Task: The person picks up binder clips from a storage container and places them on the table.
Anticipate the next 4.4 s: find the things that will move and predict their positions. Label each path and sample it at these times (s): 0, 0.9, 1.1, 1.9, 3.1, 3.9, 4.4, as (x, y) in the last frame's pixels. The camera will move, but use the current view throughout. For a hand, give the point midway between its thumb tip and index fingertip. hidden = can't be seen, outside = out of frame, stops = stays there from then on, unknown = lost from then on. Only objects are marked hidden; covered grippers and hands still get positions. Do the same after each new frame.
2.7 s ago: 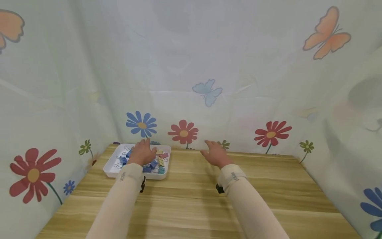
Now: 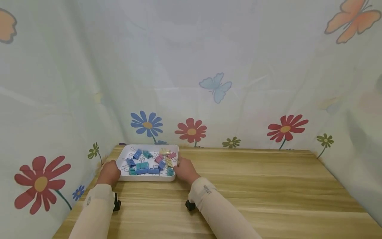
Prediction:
white plastic tray: (147, 163) (161, 165) (165, 166) (191, 170) (208, 172) stops
left hand: (121, 166) (133, 168) (137, 169) (162, 172) (179, 176) (179, 171) (179, 171)
right hand: (179, 161) (194, 163) (198, 164) (225, 169) (243, 172) (244, 169) (234, 172)

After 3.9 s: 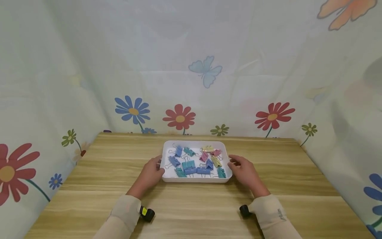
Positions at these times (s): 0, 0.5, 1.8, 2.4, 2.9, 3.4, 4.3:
teal binder clip: (221, 173) (221, 173) (219, 172) (221, 161) (230, 155) (235, 156) (233, 165)
right hand: (231, 158) (221, 161) (221, 164) (226, 159) (234, 156) (239, 156) (236, 163)

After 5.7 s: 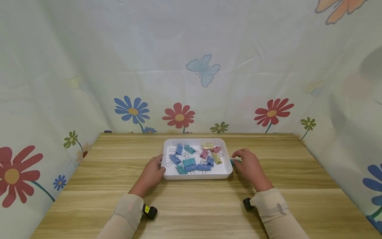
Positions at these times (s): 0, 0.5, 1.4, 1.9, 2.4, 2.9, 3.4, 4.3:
yellow binder clip: (217, 159) (217, 159) hidden hidden hidden hidden (209, 152) (211, 149)
right hand: (235, 158) (228, 153) (214, 153) (213, 152) (214, 152) (214, 152) (212, 151) (216, 149)

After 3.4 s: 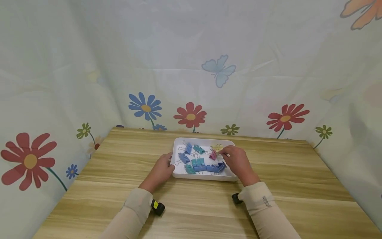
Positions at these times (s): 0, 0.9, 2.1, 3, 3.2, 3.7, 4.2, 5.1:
yellow binder clip: (220, 153) (221, 150) (238, 152) (247, 155) (248, 155) (250, 156) (251, 158) (253, 161)
right hand: (222, 153) (226, 150) (242, 150) (252, 152) (253, 153) (254, 154) (256, 156) (258, 158)

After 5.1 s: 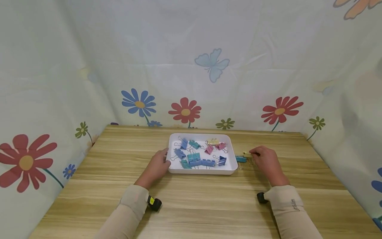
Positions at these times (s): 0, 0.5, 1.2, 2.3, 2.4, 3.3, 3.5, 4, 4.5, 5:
right hand: (253, 152) (254, 152) (254, 154) (253, 158) (253, 159) (252, 158) (252, 157) (253, 155) (245, 152) (233, 154)

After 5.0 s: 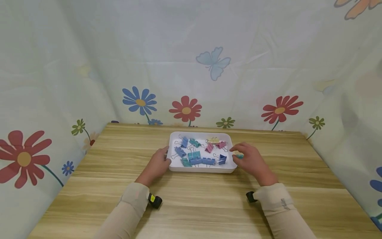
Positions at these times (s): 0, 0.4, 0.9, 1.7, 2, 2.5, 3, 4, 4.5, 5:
blue binder clip: (222, 159) (222, 159) (222, 159) (222, 160) (222, 160) (223, 160) (224, 158) (234, 156) (240, 157) (244, 159)
right hand: (233, 153) (224, 156) (221, 156) (222, 157) (222, 157) (223, 156) (225, 155) (236, 153) (242, 154) (247, 156)

